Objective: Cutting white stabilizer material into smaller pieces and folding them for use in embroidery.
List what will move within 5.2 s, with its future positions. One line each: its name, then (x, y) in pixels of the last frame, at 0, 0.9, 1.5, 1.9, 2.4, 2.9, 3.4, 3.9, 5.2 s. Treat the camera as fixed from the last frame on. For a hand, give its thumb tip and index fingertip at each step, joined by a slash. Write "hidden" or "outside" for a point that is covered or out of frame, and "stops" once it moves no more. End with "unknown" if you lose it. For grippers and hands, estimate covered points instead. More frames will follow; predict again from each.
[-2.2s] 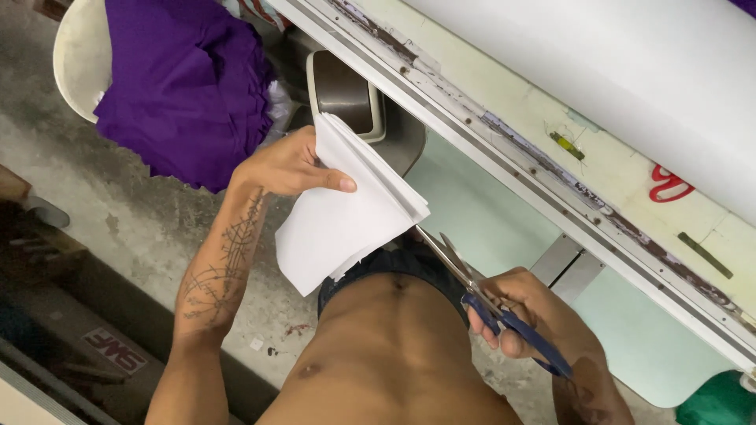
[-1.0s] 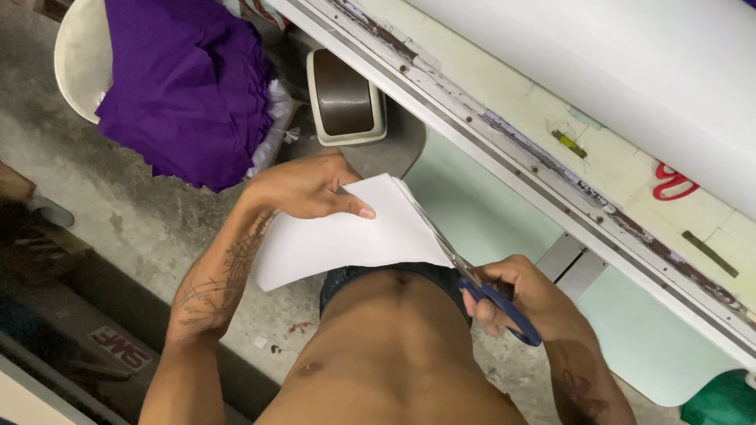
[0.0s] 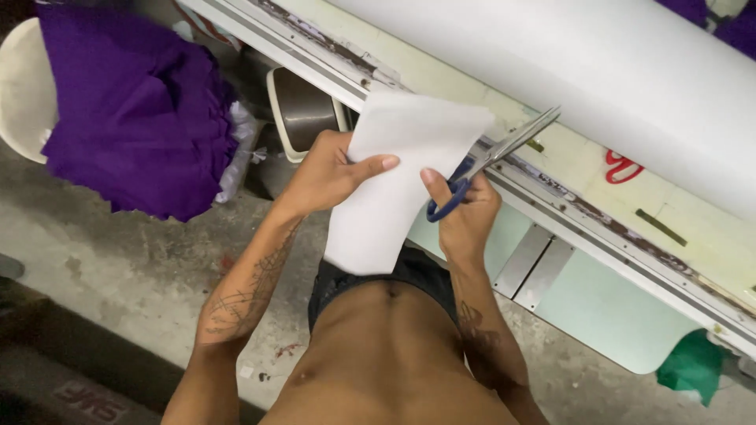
blue-handled scissors: (481, 164) (490, 236) (493, 225) (497, 221) (495, 223) (510, 218) (527, 211) (534, 221) (511, 238)
white stabilizer sheet stack: (392, 177) (387, 182) (440, 180) (448, 174) (456, 191) (472, 193) (486, 178) (451, 183) (502, 158)
left hand: (400, 160)/(385, 174) (389, 169)/(377, 179) (448, 165)/(438, 173) (458, 158)/(447, 167) (469, 170)/(453, 180) (494, 169)/(473, 178) (524, 158)/(502, 162) (490, 159)/(469, 167) (466, 161)/(442, 166)
right hand: (419, 169)/(435, 165) (476, 239)/(482, 252) (485, 237)/(500, 254) (488, 238)/(508, 254) (484, 240)/(503, 256) (494, 230)/(509, 244) (507, 207)/(510, 211) (574, 226)/(499, 247) (511, 255)/(522, 265)

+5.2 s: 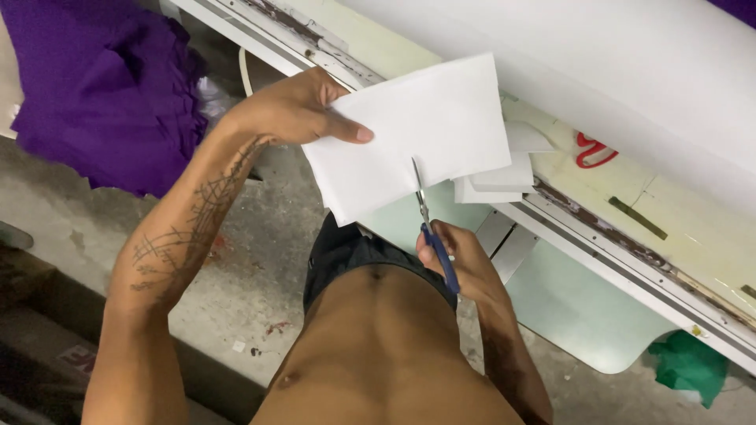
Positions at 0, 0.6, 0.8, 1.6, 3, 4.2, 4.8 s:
blue-handled scissors: (426, 227) (430, 228) (429, 225) (428, 223) (514, 295) (590, 211) (590, 211)
white stabilizer sheet stack: (408, 137) (413, 140) (412, 143) (417, 159) (389, 187) (390, 177) (403, 191)
left hand: (367, 141)/(339, 145) (373, 143)/(333, 142) (376, 146)/(363, 150) (384, 157)/(385, 160) (395, 177)/(398, 167) (393, 169)/(399, 153) (400, 190)/(399, 159)
right hand: (418, 245)/(442, 256) (420, 244)/(441, 261) (418, 242)/(429, 259) (411, 235)/(432, 259) (495, 298)/(509, 310) (437, 215)/(446, 216) (414, 198)/(435, 190)

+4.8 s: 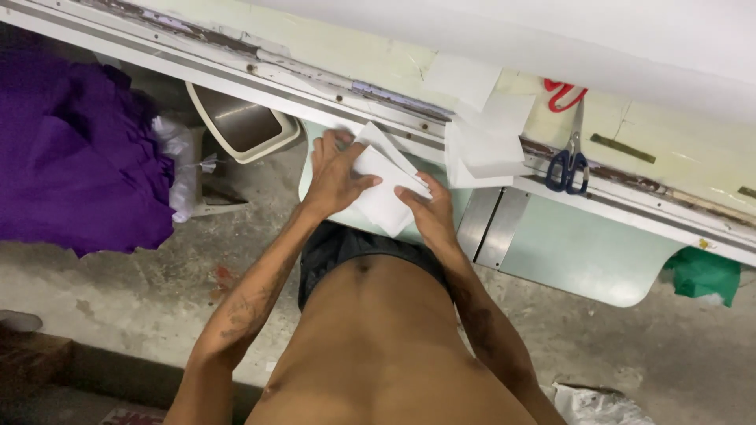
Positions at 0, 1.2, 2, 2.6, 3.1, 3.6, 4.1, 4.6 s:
white stabilizer sheet stack: (383, 183) (434, 114) (461, 186) (446, 178) (407, 200) (401, 199) (397, 172) (391, 176)
white stabilizer squares: (487, 144) (497, 111) (467, 118) (452, 108) (452, 188) (450, 216) (426, 119) (412, 119)
left hand: (380, 183)/(370, 152) (431, 113)/(436, 92) (466, 176)/(459, 157) (454, 169)/(436, 154) (400, 200)/(400, 178) (397, 194)/(394, 179) (383, 169)/(384, 150) (360, 171)/(364, 154)
right hand: (395, 188)/(415, 173) (510, 75)/(519, 70) (501, 157)/(505, 154) (445, 122)/(467, 112) (438, 191)/(429, 167) (422, 203)/(399, 169) (431, 160)/(443, 117) (435, 159)/(436, 127)

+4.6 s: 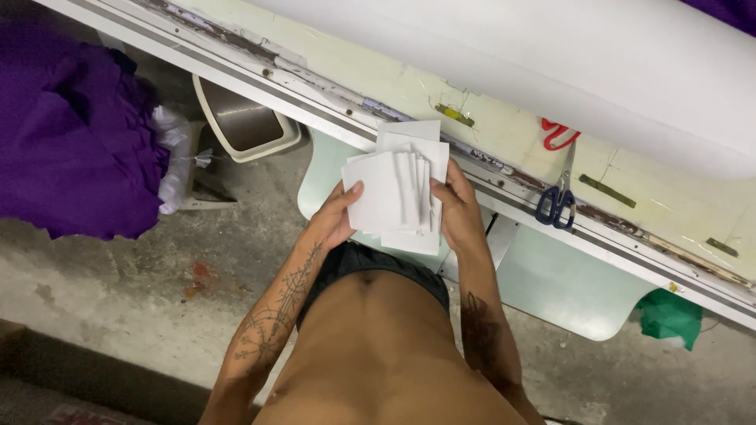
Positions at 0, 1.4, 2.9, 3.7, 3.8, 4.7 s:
white stabilizer sheet stack: (391, 191) (395, 243) (408, 229) (326, 245) (286, 257) outside
left hand: (361, 183)/(366, 167) (378, 235)/(391, 183) (390, 230)/(384, 220) (299, 253)/(293, 239) (263, 268)/(258, 251) outside
right hand: (436, 179)/(439, 150) (432, 232)/(411, 168) (447, 208)/(428, 186) (333, 229)/(318, 228) (278, 234)/(265, 232) outside

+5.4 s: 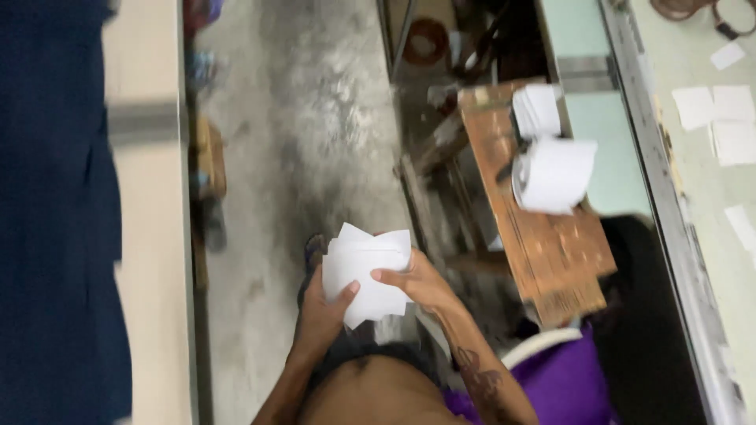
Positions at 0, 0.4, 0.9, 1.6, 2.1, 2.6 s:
white stabilizer sheet stack: (367, 274) (401, 104) (523, 71) (555, 101) (558, 100) (553, 107)
left hand: (356, 282)/(343, 255) (395, 93)/(388, 94) outside/(512, 22) (541, 85)/(551, 81) (541, 86)/(560, 81) (543, 92)/(546, 99)
right hand: (372, 272)/(371, 243) (403, 96)/(413, 102) (537, 63)/(539, 93) (567, 96)/(560, 124) (568, 91)/(548, 124) (575, 85)/(553, 127)

